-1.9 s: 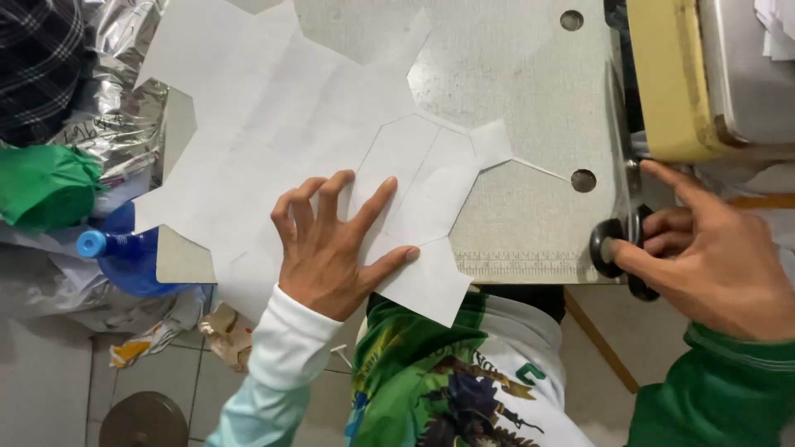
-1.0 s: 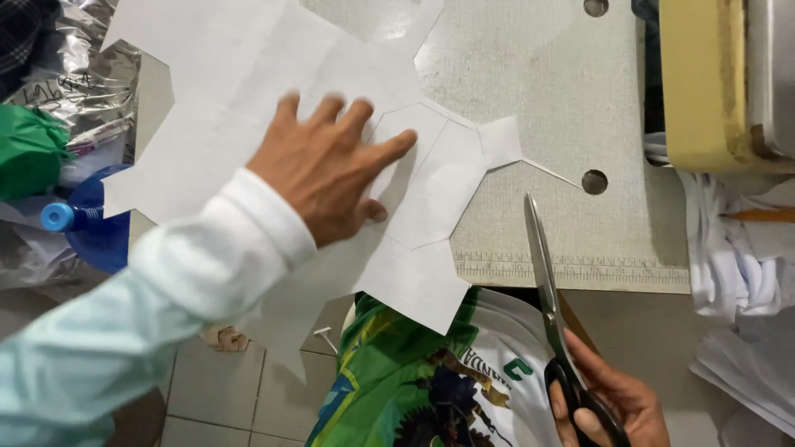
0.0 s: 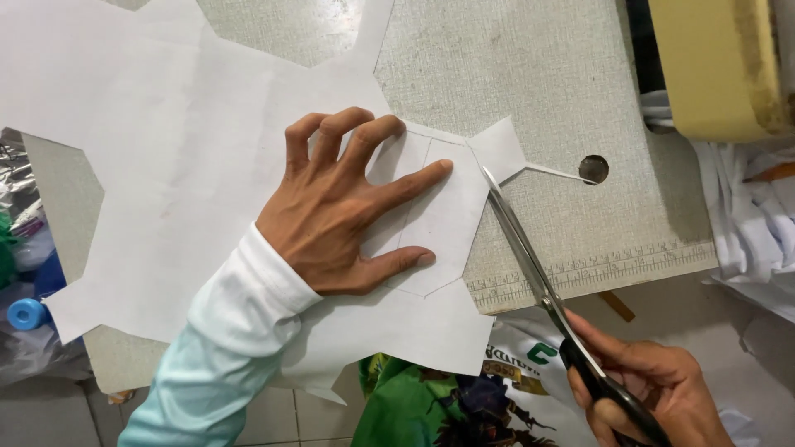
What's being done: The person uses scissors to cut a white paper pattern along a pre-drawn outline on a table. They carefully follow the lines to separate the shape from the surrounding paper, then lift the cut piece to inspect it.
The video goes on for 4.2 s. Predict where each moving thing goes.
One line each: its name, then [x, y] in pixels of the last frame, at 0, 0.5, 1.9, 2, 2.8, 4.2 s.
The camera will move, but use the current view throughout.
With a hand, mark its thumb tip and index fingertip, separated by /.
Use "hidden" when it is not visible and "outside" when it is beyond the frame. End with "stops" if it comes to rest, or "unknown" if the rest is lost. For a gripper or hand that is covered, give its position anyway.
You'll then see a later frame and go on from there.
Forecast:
large white paper pattern sheet: [224, 186] [231, 174] [239, 173] stops
right hand: [588, 381]/[568, 314] [582, 405]/[567, 317] [575, 399]/[559, 305] [585, 390]/[561, 305] [571, 401]/[559, 302] [562, 402]/[560, 300]

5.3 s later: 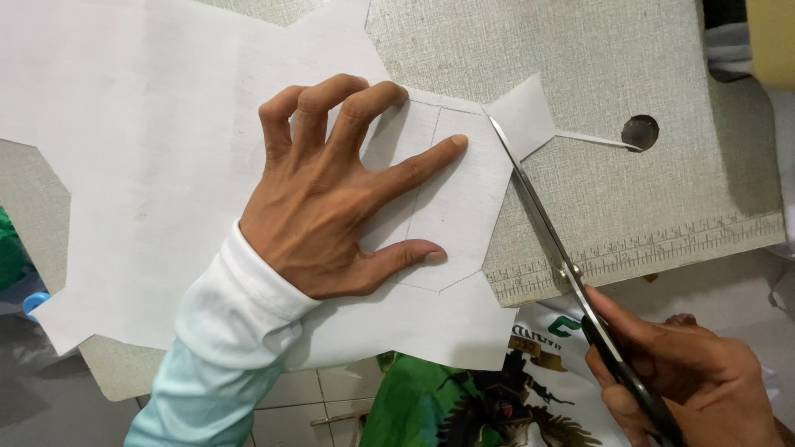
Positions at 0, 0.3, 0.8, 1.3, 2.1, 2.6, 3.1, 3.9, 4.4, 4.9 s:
black-handled scissors: [569, 271] [564, 264] [562, 256] [655, 274] [580, 295] [587, 293] [587, 286] [564, 291] [563, 287] [593, 234]
large white paper pattern sheet: [211, 168] [210, 167] [213, 171] [188, 157] [218, 225] [261, 257] [253, 279] [239, 269] [239, 263] [236, 275]
small white paper scrap with thin tail: [524, 118] [524, 118] [528, 105] [676, 21] stops
left hand: [443, 259]/[458, 141] [442, 261]/[458, 142] [445, 263]/[455, 138] [411, 197]/[435, 94] [431, 184]/[426, 103] [534, 376]/[516, 183] [541, 361]/[526, 202] [532, 356]/[506, 201] [532, 351]/[506, 199] [556, 393]/[514, 216]
right hand: [592, 387]/[591, 287] [594, 387]/[590, 279] [593, 374]/[588, 269] [679, 405]/[689, 301] [650, 402]/[608, 321] [664, 388]/[612, 301] [643, 392]/[613, 313] [583, 379]/[574, 276] [579, 378]/[576, 276] [611, 362]/[611, 266]

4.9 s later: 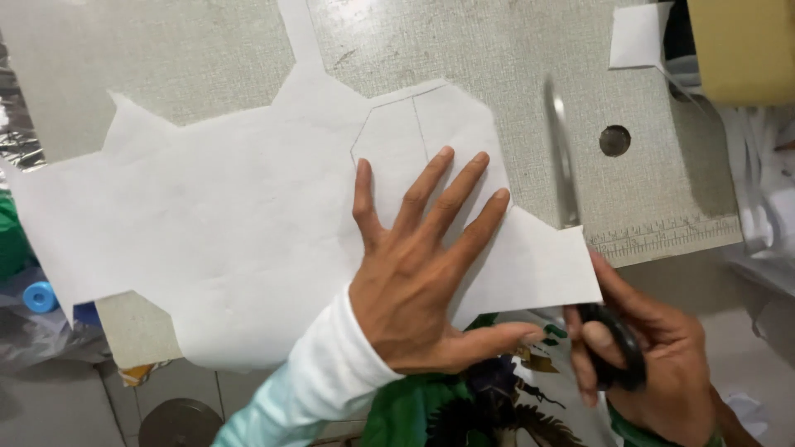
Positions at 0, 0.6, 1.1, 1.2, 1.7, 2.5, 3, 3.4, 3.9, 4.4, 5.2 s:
black-handled scissors: [574, 223] [616, 275] [612, 301] [601, 312] [577, 321] [576, 323] [559, 323] [561, 326] [563, 323] [564, 327] [568, 344]
large white paper pattern sheet: [267, 230] [265, 164] [264, 115] [266, 122] [281, 143] [275, 152] [286, 145] stops
left hand: [540, 344]/[506, 194] [400, 236]/[408, 90] [366, 244]/[439, 144] [434, 259]/[445, 133] [463, 269]/[456, 144] [466, 288]/[449, 147] [470, 292]/[452, 150] [473, 292]/[452, 152] [475, 295]/[454, 154] [475, 293]/[455, 155] [474, 300]/[451, 162]
right hand: [589, 335]/[590, 253] [654, 378]/[642, 291] [660, 404]/[635, 317] [651, 404]/[629, 324] [629, 402]/[602, 337] [610, 402]/[597, 337] [599, 409]/[585, 344] [606, 417]/[588, 347] [591, 424]/[592, 343] [598, 415]/[588, 348] [645, 394]/[601, 367]

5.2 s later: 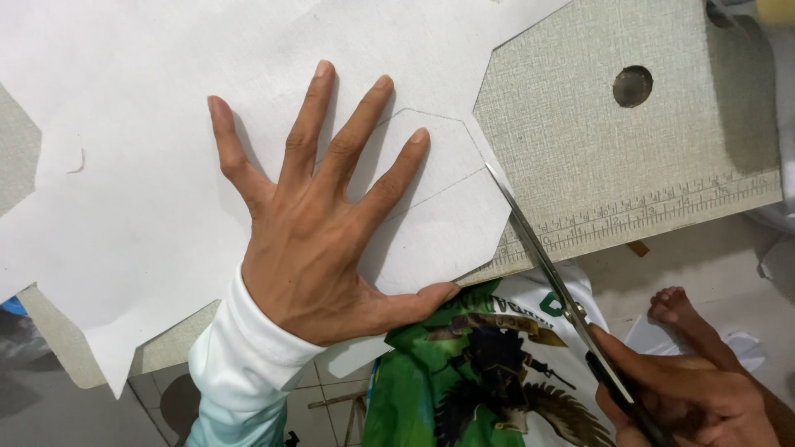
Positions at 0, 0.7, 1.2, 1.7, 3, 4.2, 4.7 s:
black-handled scissors: [574, 312] [570, 314] [561, 302] [558, 307] [548, 291] [595, 299] [556, 301]
large white paper pattern sheet: [214, 139] [227, 134] [230, 136] [236, 136] [252, 117] [223, 84] [191, 105]
left hand: [466, 297]/[426, 135] [471, 295]/[433, 137] [471, 298]/[433, 141] [471, 300]/[434, 145] [472, 306]/[438, 147] [369, 274]/[376, 265] [363, 276]/[381, 231]
right hand: [656, 361]/[609, 334] [606, 421]/[596, 338] [595, 408]/[583, 313] [588, 408]/[593, 323] [582, 402]/[583, 308] [637, 404]/[618, 312] [631, 401]/[586, 305]

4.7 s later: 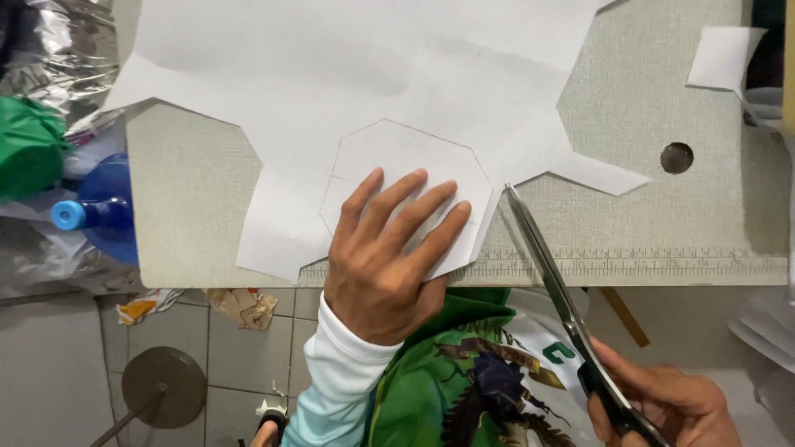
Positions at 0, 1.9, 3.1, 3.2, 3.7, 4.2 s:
black-handled scissors: [576, 325] [557, 331] stops
large white paper pattern sheet: [366, 68] [381, 56] [375, 65] stops
left hand: [438, 238]/[467, 203] [438, 228]/[470, 205] [429, 225]/[471, 202] stops
right hand: [633, 424]/[602, 338] [612, 385]/[589, 363] [585, 422]/[594, 349] [587, 428]/[595, 349] [645, 382]/[586, 350] [635, 389]/[594, 341]

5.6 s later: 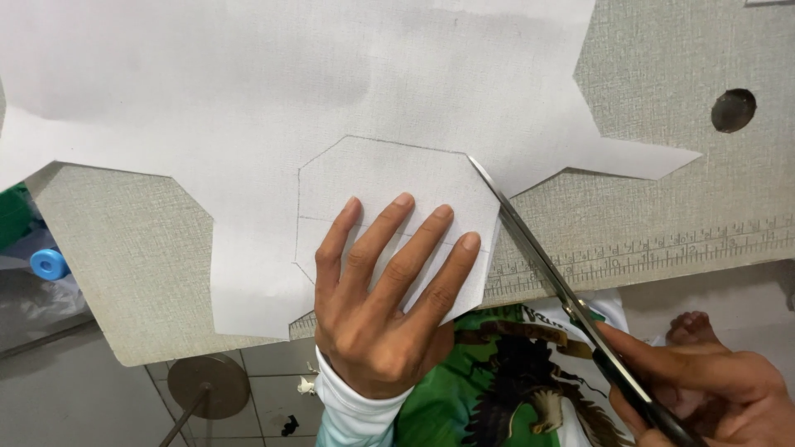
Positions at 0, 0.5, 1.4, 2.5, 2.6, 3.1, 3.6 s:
black-handled scissors: [574, 307] [574, 309] [573, 303] [644, 289] [638, 300] [579, 299] [598, 282]
large white paper pattern sheet: [317, 81] [316, 82] [316, 87] [388, 17] [412, 8] [352, 56] [350, 63]
left hand: [432, 275]/[472, 239] [426, 272]/[473, 239] [426, 273]/[473, 242] [478, 304]/[432, 149] [472, 313]/[441, 147] [393, 332]/[383, 220] [392, 277]/[392, 238]
right hand: [610, 399]/[615, 322] [608, 413]/[613, 325] [618, 415]/[614, 320] [717, 340]/[652, 293] [708, 374]/[649, 307] [651, 424]/[612, 309] [696, 373]/[622, 281]

